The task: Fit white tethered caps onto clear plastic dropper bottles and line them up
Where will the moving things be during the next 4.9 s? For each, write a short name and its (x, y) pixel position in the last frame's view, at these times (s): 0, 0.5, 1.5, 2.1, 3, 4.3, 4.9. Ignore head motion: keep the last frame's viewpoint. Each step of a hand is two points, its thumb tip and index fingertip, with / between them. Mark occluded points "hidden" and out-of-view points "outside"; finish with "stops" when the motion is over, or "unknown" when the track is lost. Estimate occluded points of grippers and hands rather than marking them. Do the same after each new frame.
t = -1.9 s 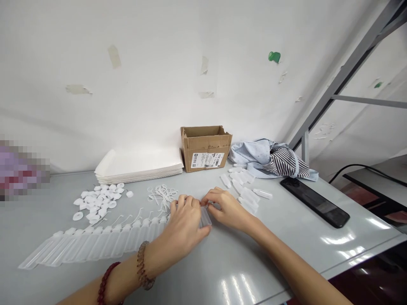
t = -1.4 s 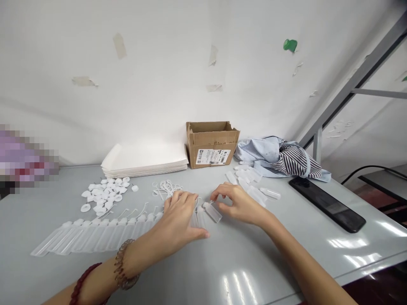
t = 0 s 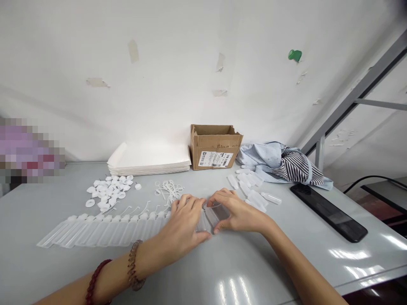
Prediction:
clear plastic dropper bottle: hidden hidden hidden (230, 182) (230, 182) (240, 179) (192, 201)
white tethered cap: hidden hidden hidden hidden (160, 192) (149, 187) (159, 199)
left hand: (208, 232)/(209, 212) (209, 231)/(209, 210) (211, 229)/(210, 207) (185, 210)/(178, 183) (144, 196)/(160, 195) (142, 191)/(149, 192) (149, 200)/(158, 201)
right hand: (213, 236)/(209, 212) (209, 240)/(208, 210) (207, 237)/(207, 211) (213, 219)/(216, 197) (233, 183)/(226, 177) (232, 175)/(233, 174) (191, 201)/(184, 194)

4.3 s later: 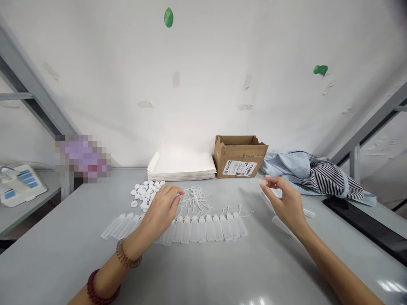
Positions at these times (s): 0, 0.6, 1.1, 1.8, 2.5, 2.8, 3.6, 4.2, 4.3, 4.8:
clear plastic dropper bottle: (272, 188) (236, 205) (217, 220) (223, 215) (221, 220) (221, 216) (218, 223) (220, 228) (220, 228) (222, 222)
white tethered cap: (185, 191) (202, 202) (211, 212) (211, 215) (205, 219) (201, 219) (209, 219) (206, 217) (206, 217) (206, 212)
left hand: (180, 195)/(184, 196) (194, 203)/(200, 204) (206, 218)/(214, 221) (206, 220)/(213, 215) (207, 219)/(207, 226) (204, 219)/(202, 228) (208, 219)/(210, 223) (204, 210)/(203, 226) (205, 214)/(205, 231) (202, 212)/(207, 216)
right hand: (262, 183)/(262, 183) (229, 206)/(224, 200) (214, 225)/(211, 205) (226, 205)/(220, 214) (217, 215)/(214, 218) (219, 217)/(214, 216) (217, 217)/(213, 221) (218, 217)/(213, 225) (219, 215)/(214, 226) (223, 208)/(217, 220)

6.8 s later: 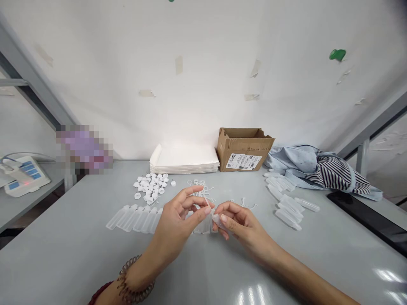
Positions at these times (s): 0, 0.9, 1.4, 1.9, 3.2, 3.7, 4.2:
clear plastic dropper bottle: (221, 222) (218, 224) (220, 220) (227, 218) (230, 215) (229, 215) (223, 216)
left hand: (210, 205)/(205, 190) (204, 203)/(205, 192) (203, 202)/(206, 203) (197, 189)/(199, 194) (206, 201)/(205, 197) (203, 203)/(203, 207) (205, 207)/(206, 192)
right hand: (220, 215)/(214, 218) (217, 219)/(213, 221) (220, 213)/(215, 216) (224, 206)/(220, 214) (227, 200)/(225, 212) (226, 200)/(224, 211) (222, 207)/(220, 213)

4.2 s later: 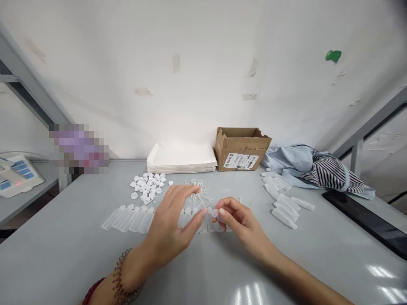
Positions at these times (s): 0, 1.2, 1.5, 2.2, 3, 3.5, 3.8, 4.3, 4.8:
clear plastic dropper bottle: (220, 216) (227, 213) (228, 212) (225, 221) (222, 223) (219, 219) (217, 218) (219, 229) (220, 227)
white tethered cap: (205, 202) (214, 198) (216, 196) (210, 210) (204, 214) (203, 198) (209, 195) (211, 205) (215, 207)
left hand: (201, 208)/(203, 193) (198, 200)/(194, 185) (205, 207)/(204, 194) (210, 211)/(212, 212) (212, 221)/(217, 217) (210, 219)/(215, 204) (215, 230)/(216, 202) (212, 227)/(222, 212) (213, 227)/(220, 212)
right hand: (219, 208)/(217, 213) (226, 201)/(223, 209) (223, 210)/(223, 209) (217, 223)/(218, 220) (223, 223)/(220, 218) (223, 217)/(224, 212) (222, 219)/(220, 208) (219, 212)/(217, 220) (223, 213)/(224, 211)

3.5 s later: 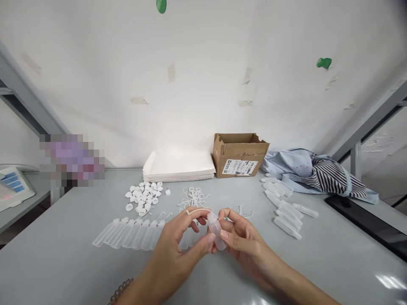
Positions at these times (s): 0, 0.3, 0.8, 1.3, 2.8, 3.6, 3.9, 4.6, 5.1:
clear plastic dropper bottle: (217, 232) (216, 231) (217, 243) (218, 241) (220, 239) (218, 234) (255, 232) (247, 225) (249, 223)
white tethered cap: (200, 209) (206, 206) (207, 216) (210, 218) (229, 212) (227, 215) (256, 208) (249, 208) (241, 203)
left hand: (208, 232)/(213, 216) (214, 244)/(214, 213) (210, 241)/(221, 224) (212, 240)/(219, 224) (214, 243)/(222, 224) (214, 238)/(215, 218) (253, 244)/(250, 220) (256, 236)/(242, 217) (257, 235)/(244, 215)
right hand: (222, 230)/(222, 224) (220, 233)/(219, 219) (217, 225)/(216, 232) (222, 225)/(222, 222) (228, 210)/(232, 216) (238, 210)/(240, 217) (262, 197)/(262, 203) (262, 202)/(258, 207) (251, 207)/(246, 211)

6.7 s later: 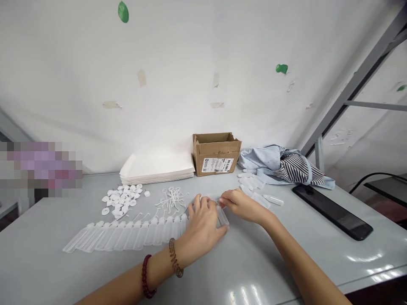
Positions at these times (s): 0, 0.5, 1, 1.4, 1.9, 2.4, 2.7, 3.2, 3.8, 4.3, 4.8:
clear plastic dropper bottle: (256, 216) (256, 216) (256, 216) (256, 215) (257, 214) (251, 211) (254, 176) (201, 217) (199, 220) (194, 232) (198, 227)
white tethered cap: hidden hidden hidden hidden (166, 190) (159, 190) (147, 183) (176, 203) (187, 215) (196, 215) (198, 213)
left hand: (226, 224)/(218, 211) (215, 211)/(206, 195) (156, 198)/(158, 203) (154, 199)/(159, 200) (160, 191)/(166, 190) (159, 193)/(159, 200) (146, 185)/(149, 190) (172, 201)/(173, 208) (187, 217)/(189, 223) (190, 222)/(189, 224) (189, 221)/(190, 222)
right hand: (221, 198)/(222, 213) (246, 184)/(249, 193) unknown

